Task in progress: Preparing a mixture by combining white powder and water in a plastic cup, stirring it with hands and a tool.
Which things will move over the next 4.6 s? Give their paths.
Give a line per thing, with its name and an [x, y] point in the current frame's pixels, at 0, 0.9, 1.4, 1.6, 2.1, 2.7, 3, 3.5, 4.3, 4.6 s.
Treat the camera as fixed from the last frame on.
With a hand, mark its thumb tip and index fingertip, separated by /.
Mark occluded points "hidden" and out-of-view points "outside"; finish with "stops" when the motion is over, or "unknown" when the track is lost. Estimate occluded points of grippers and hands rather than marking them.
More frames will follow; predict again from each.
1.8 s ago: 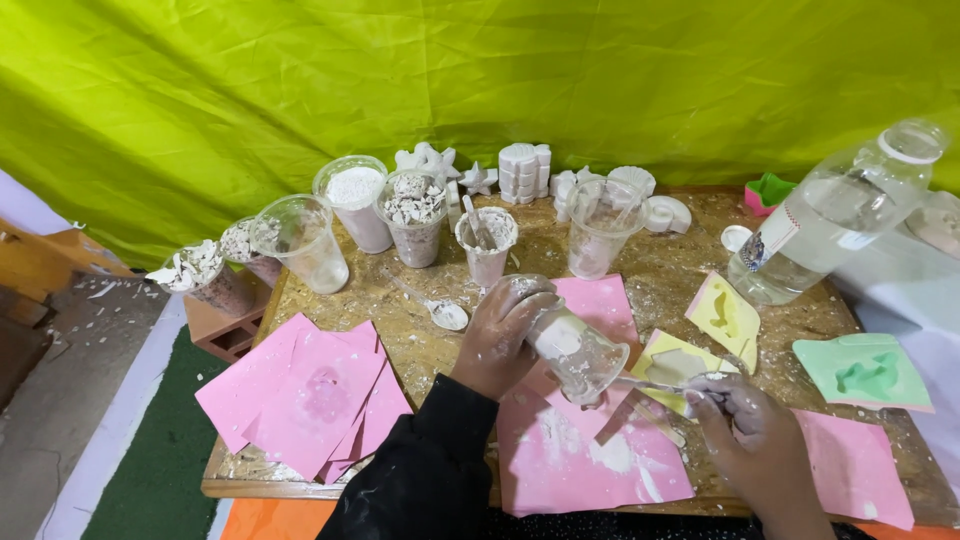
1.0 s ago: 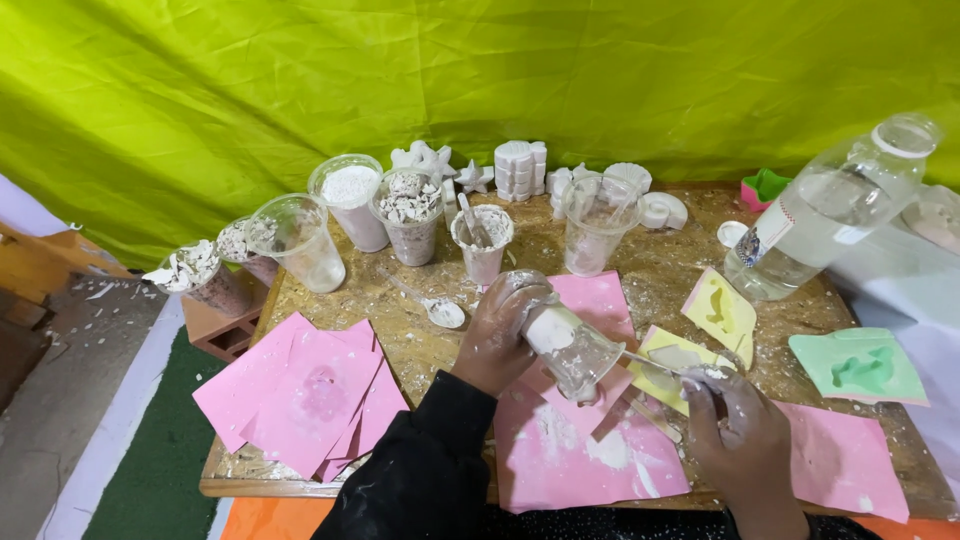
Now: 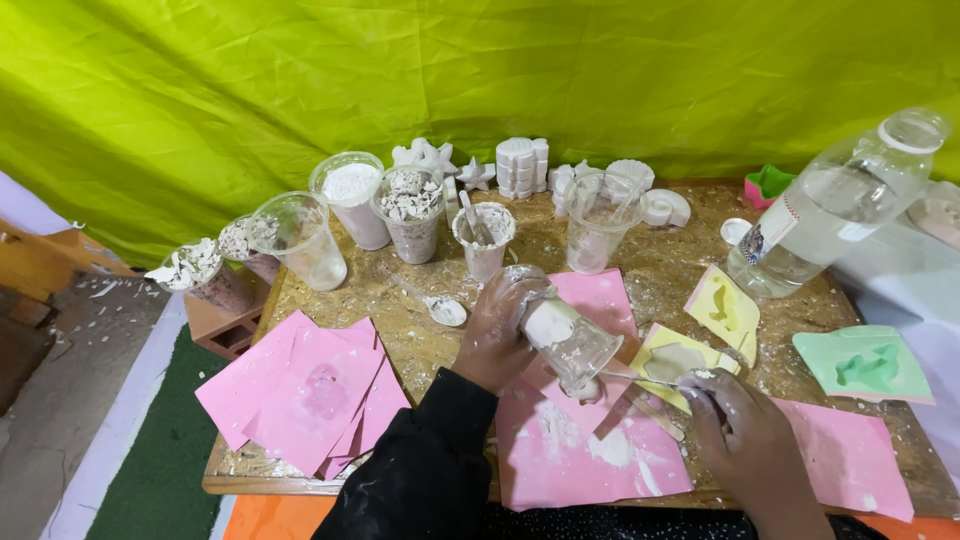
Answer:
clear plastic cup with white paste: [570, 342] [566, 322] [552, 317] [552, 310] [559, 307] [574, 340] [570, 339] [565, 347] [565, 346] [562, 339]
paste-covered stirring tool: [636, 381] [608, 391] [612, 386] [611, 387] [616, 398] [631, 360] [607, 353] [599, 347] [587, 366] [602, 347]
left hand: [549, 317]/[546, 285] [553, 314]/[546, 281] [584, 347]/[547, 291] [570, 328]/[550, 283] [576, 348]/[550, 280] [559, 321]/[559, 288] [550, 302]/[544, 287] [554, 310]/[541, 283] [544, 299]/[542, 289] [543, 298]/[531, 284]
right hand: [700, 403]/[693, 387] [646, 418]/[643, 404] [659, 413]/[661, 411] [669, 416]/[667, 406] [679, 427]/[655, 405] [693, 391]/[702, 386] [611, 366]/[624, 364] [628, 370]/[636, 356] [602, 391]/[602, 374] [630, 378]/[642, 381]

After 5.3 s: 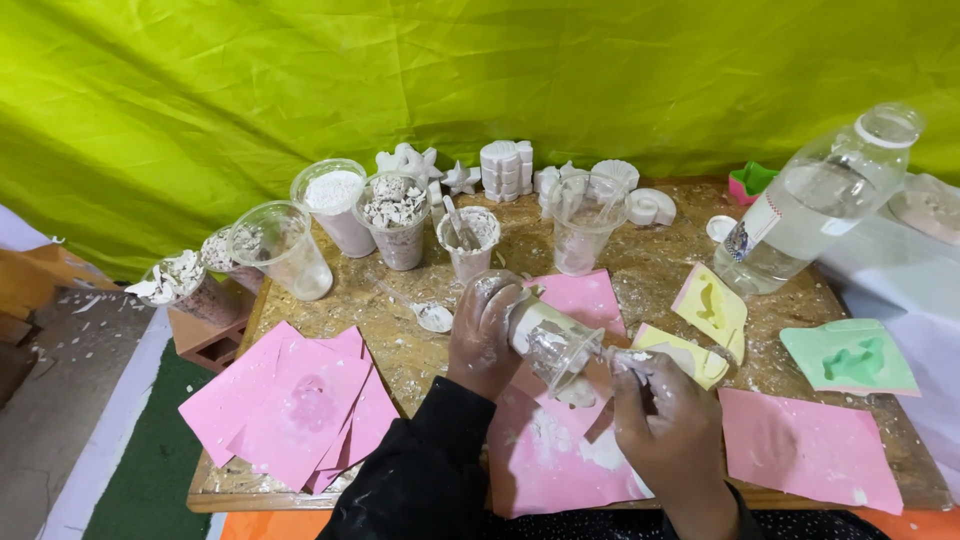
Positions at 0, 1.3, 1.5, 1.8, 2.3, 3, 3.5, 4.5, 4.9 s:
clear plastic cup with white paste: [555, 342] [559, 341] [549, 335] [514, 283] [533, 301] [575, 340] [583, 342] [561, 329] [560, 329]
paste-covered stirring tool: [595, 351] [587, 369] [596, 360] [629, 380] [628, 381] [641, 383] [643, 383] [634, 391] [621, 397]
left hand: [525, 301]/[518, 290] [524, 298]/[515, 288] [528, 302]/[507, 284] [523, 300]/[473, 260] [555, 341]/[566, 298] [595, 389]/[595, 302] [585, 392]/[583, 309] [574, 373]/[567, 292] [578, 374]/[567, 294]
right hand: [625, 377]/[631, 370] [606, 379]/[601, 368] [645, 371]/[638, 371] [707, 394]/[692, 389] [643, 377]/[634, 374] [640, 381]/[654, 386] [650, 372]/[678, 378] [650, 387]/[667, 397] [633, 403]/[661, 414]

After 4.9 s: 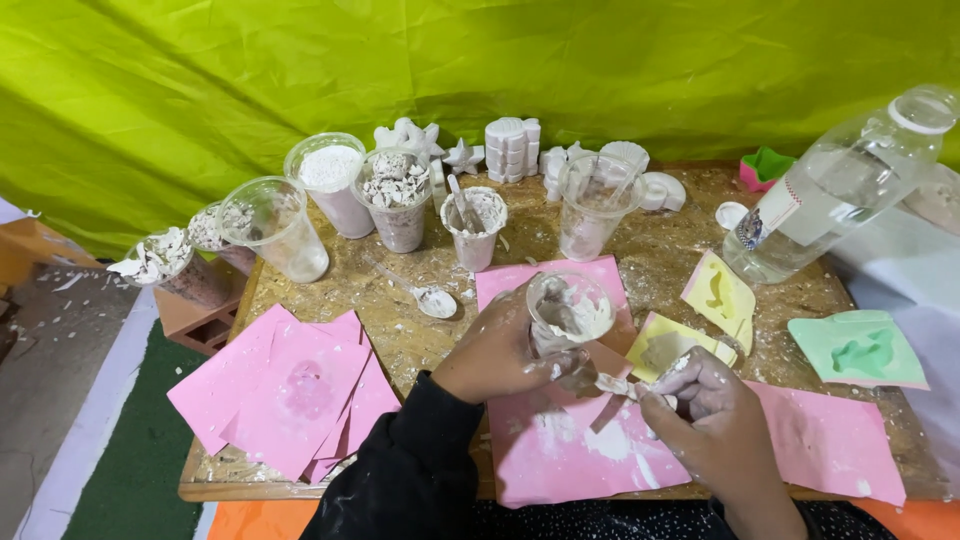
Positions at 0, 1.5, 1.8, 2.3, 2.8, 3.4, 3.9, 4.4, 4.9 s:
clear plastic cup with white paste: [569, 318] [530, 284] [529, 282] [528, 283] [532, 278] [545, 293] [544, 293] [541, 291] [561, 317]
paste-covered stirring tool: [629, 388] [612, 386] [608, 382] [610, 383] [616, 386] [622, 380] [616, 383] [606, 379] [622, 350]
left hand: [587, 365]/[576, 281] [562, 327]/[513, 247] [560, 323]/[519, 251] [564, 319]/[542, 263] [567, 315]/[499, 227] [554, 329]/[527, 246] [577, 326]/[546, 264] [562, 307]/[544, 259] [584, 348]/[550, 262]
right hand: [640, 394]/[669, 406] [646, 416]/[647, 395] [632, 407]/[629, 388] [652, 415]/[639, 394] [669, 422]/[659, 394] [675, 410]/[658, 382] [665, 409]/[652, 385] [653, 404]/[634, 379] [689, 387]/[700, 379]

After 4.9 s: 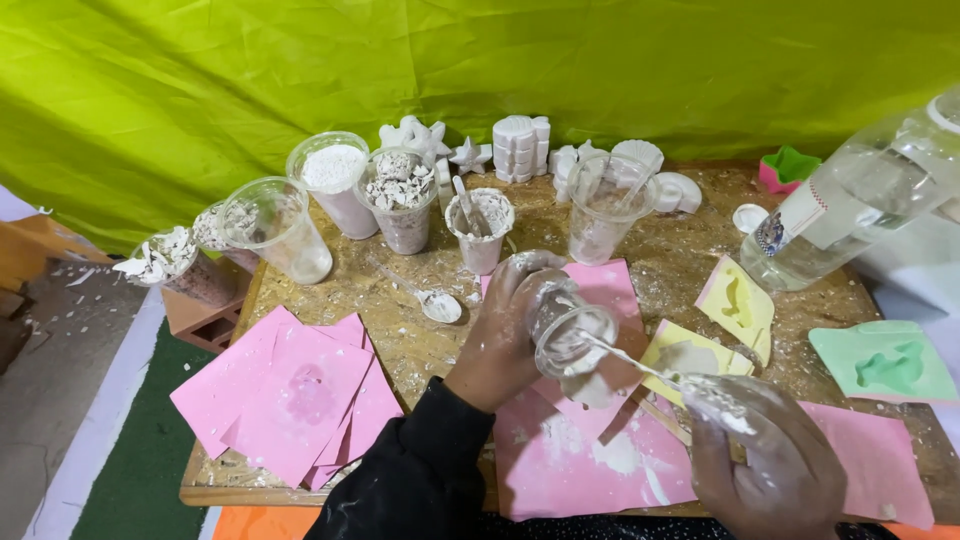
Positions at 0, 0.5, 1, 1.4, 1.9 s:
clear plastic cup with white paste: [569, 326] [563, 331] [550, 328] [547, 332] [545, 335]
paste-covered stirring tool: [633, 361] [602, 342] [597, 344] [579, 352] [595, 351]
left hand: [593, 358]/[557, 269] [577, 344]/[545, 273] [572, 342]/[533, 271] [566, 332]/[528, 265] [557, 310]/[515, 274]
right hand: [704, 403]/[716, 395] [617, 350]/[616, 348] [610, 353]/[621, 347] [597, 368]/[595, 358] [605, 362]/[616, 360]

